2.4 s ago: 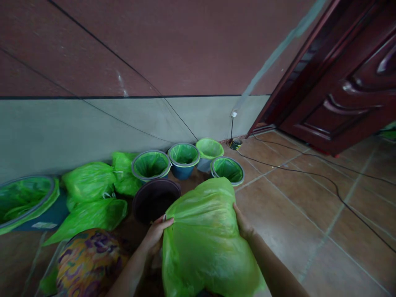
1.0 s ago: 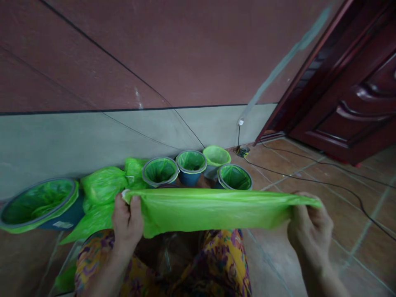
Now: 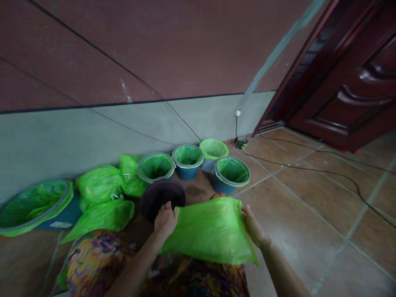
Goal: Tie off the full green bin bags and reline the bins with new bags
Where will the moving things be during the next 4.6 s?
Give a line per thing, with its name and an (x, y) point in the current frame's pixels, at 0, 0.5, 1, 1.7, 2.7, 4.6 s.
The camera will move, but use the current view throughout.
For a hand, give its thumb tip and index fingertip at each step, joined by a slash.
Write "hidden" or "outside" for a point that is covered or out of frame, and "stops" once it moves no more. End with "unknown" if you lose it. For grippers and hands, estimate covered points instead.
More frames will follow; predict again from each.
green plastic bin bag: (209, 231) (226, 227) (251, 217) (171, 181) (156, 179) (164, 198)
left hand: (179, 210)/(174, 203) (219, 223)/(211, 201) (201, 208)/(194, 200) (126, 183)/(128, 176) (116, 186)/(121, 180) (160, 199)/(163, 195)

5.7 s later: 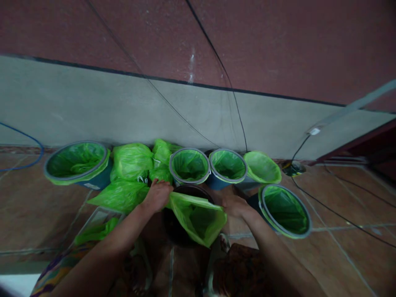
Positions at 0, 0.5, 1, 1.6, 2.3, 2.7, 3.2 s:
green plastic bin bag: (197, 216) (201, 220) (187, 227) (192, 229) (200, 219) (195, 226) (195, 226)
left hand: (166, 195)/(171, 198) (172, 190)/(177, 193) (185, 205)/(187, 189) (183, 194)/(183, 195) (167, 187)/(167, 190) (182, 190)/(180, 192) (169, 190)/(169, 195)

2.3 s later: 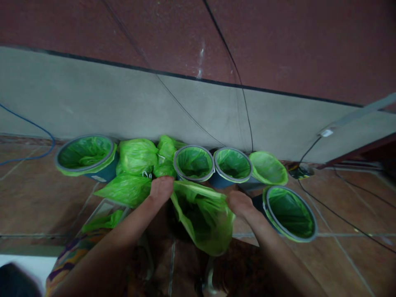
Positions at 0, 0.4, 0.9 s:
green plastic bin bag: (203, 216) (197, 222) (197, 223)
left hand: (171, 183)/(171, 186) (186, 186)/(184, 188) (173, 186)/(173, 191)
right hand: (227, 201)/(228, 204) (206, 197)/(206, 193) (213, 194)/(212, 197)

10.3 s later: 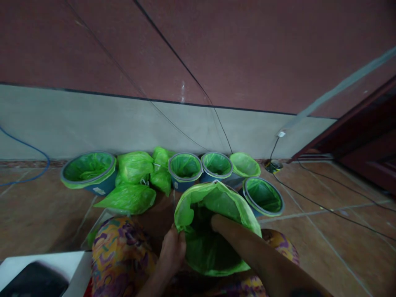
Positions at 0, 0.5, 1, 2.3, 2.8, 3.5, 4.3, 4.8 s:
green plastic bin bag: (210, 227) (201, 215) (194, 207) (191, 204) (188, 205) (191, 206) (188, 212) (188, 213)
dark purple bin: (210, 233) (201, 219) (194, 210) stops

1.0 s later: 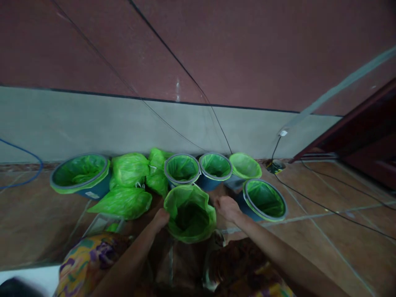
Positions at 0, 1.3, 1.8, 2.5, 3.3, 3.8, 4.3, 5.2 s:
green plastic bin bag: (190, 214) (187, 210) (185, 211) (187, 212) (185, 218) (185, 219) (188, 223) (188, 221)
left hand: (175, 211)/(176, 215) (208, 232)/(209, 233) (206, 239)/(209, 236) (183, 183)/(183, 186) unknown

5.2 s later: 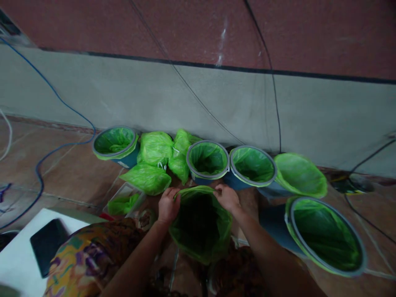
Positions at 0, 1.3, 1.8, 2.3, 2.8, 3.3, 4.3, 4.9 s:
green plastic bin bag: (200, 223) (199, 224) (199, 224) (198, 215) (199, 215) (199, 216) (190, 219) (190, 221)
left hand: (179, 195)/(181, 192) (189, 186)/(192, 186) (188, 192)/(188, 187) (183, 185)/(182, 179) (190, 181)/(190, 183) (191, 189)/(189, 189) (187, 183)/(186, 171) (185, 188)/(185, 189)
right hand: (216, 193)/(214, 191) (209, 188)/(203, 186) (214, 196)/(213, 197) (220, 205)/(223, 197) (214, 188)/(211, 186) (219, 194)/(218, 192) (216, 212)/(215, 203) (207, 194)/(205, 194)

